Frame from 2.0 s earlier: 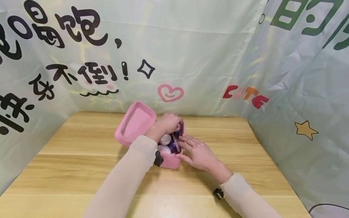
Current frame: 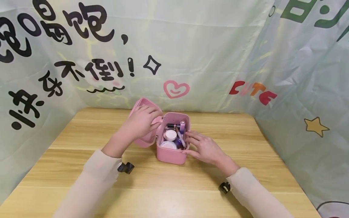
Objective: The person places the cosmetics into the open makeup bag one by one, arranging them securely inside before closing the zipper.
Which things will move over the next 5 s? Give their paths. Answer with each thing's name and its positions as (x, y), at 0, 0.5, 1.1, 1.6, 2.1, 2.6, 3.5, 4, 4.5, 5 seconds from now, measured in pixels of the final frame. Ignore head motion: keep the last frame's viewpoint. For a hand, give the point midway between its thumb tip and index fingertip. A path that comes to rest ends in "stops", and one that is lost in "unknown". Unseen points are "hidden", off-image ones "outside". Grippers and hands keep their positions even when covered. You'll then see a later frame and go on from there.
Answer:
pink makeup case: (168, 139) (169, 138) (169, 138) (169, 138) (169, 137) (171, 137) (175, 137) (175, 134) stops
left hand: (165, 119) (148, 124) (132, 128) (136, 133) (145, 128) (155, 125) (177, 134) (186, 139) (185, 142) (174, 145)
right hand: (188, 148) (191, 148) (190, 146) (190, 145) (190, 145) (190, 145) (192, 135) (188, 127) (187, 130) (190, 133)

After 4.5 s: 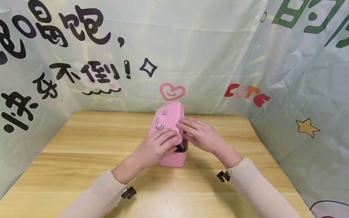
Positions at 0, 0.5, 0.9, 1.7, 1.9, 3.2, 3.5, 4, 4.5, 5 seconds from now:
left hand: (181, 144) (170, 146) (171, 146) (169, 146) (170, 146) (157, 141) (158, 143) (155, 143) (157, 144) (153, 145)
right hand: (183, 132) (186, 134) (186, 138) (191, 145) (188, 148) (180, 147) stops

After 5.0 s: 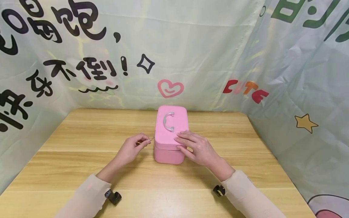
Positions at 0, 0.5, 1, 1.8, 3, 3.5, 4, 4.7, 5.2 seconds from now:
left hand: (152, 142) (152, 148) (152, 148) (154, 153) (153, 152) (158, 154) (173, 160) (181, 161) (180, 153)

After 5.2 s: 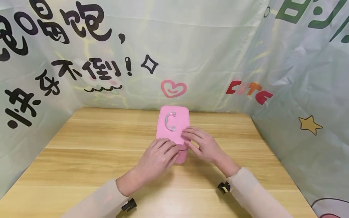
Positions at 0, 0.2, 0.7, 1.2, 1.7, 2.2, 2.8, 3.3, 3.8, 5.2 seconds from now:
left hand: (181, 153) (185, 148) (192, 144) (184, 149) (177, 153) (172, 154) (160, 148) (154, 143) (143, 137) (144, 136)
right hand: (186, 139) (190, 131) (190, 130) (189, 134) (188, 139) (185, 143) stops

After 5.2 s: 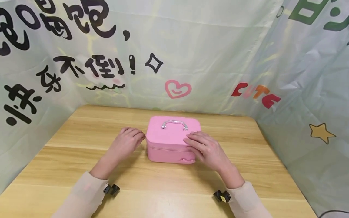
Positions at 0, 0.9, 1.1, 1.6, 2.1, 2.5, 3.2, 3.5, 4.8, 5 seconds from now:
left hand: (146, 138) (144, 144) (144, 146) (145, 150) (148, 155) (155, 157) (167, 159) (176, 160) (179, 157) (175, 151)

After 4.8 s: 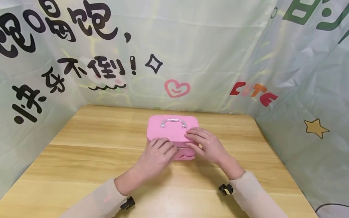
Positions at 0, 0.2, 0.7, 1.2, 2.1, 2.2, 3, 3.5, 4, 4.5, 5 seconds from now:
left hand: (179, 153) (174, 147) (168, 142) (162, 138) (168, 141) (171, 144) (174, 151) (165, 148) (156, 141) (149, 133) (153, 134)
right hand: (189, 141) (191, 140) (195, 132) (195, 139) (190, 147) (188, 147) (183, 150) (178, 150) (174, 148) stops

